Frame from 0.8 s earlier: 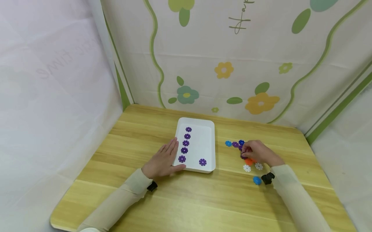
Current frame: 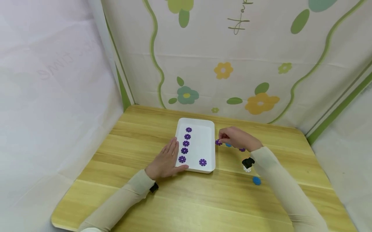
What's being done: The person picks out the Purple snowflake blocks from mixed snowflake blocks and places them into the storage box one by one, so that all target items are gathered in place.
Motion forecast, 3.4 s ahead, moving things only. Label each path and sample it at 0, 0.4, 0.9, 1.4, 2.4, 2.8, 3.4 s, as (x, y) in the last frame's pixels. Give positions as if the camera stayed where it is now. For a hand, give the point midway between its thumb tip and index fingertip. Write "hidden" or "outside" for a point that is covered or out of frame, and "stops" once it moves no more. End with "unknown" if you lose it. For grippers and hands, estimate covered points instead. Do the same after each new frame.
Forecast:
purple snowflake block: (219, 142) (207, 146) (203, 152) stops
right hand: (221, 143) (207, 146) (202, 151) (202, 151) (232, 142) (234, 146) (236, 146)

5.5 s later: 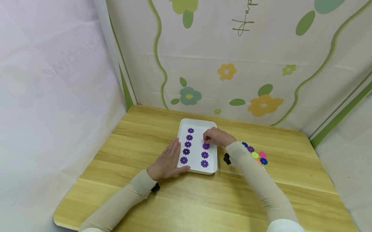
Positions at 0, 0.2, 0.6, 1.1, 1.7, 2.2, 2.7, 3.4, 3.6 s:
purple snowflake block: (251, 149) (251, 149) (251, 149) (251, 149) (251, 149) (251, 149) (251, 148) (244, 139) (237, 136)
right hand: (206, 145) (205, 146) (206, 144) (221, 140) (249, 149) (251, 151) (252, 151) (246, 138) (238, 135)

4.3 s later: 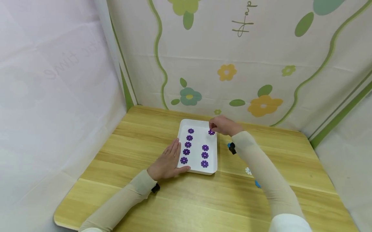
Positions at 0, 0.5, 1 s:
purple snowflake block: (212, 132) (206, 138) (206, 140)
right hand: (212, 132) (206, 137) (204, 138)

